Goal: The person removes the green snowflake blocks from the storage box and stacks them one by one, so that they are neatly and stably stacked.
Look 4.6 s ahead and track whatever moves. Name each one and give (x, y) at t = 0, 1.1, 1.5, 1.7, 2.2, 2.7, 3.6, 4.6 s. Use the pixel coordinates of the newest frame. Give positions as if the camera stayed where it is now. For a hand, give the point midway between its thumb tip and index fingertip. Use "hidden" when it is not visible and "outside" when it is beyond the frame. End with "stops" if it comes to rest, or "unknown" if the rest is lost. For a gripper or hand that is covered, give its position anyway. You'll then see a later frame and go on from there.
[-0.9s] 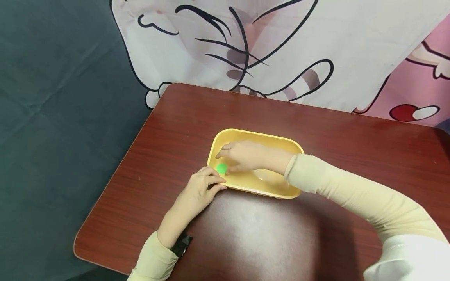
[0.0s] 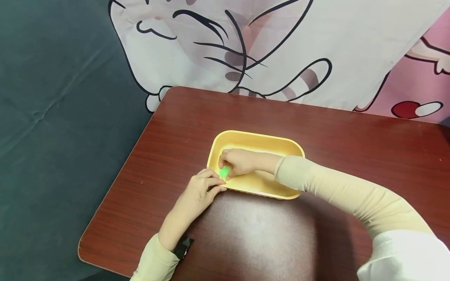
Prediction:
green snowflake block: (224, 172) (249, 162) (285, 154) (299, 156) (322, 169) (321, 177) stops
right hand: (223, 174) (248, 164) (285, 158) (300, 159) (321, 172) (322, 181) (317, 183) (327, 176)

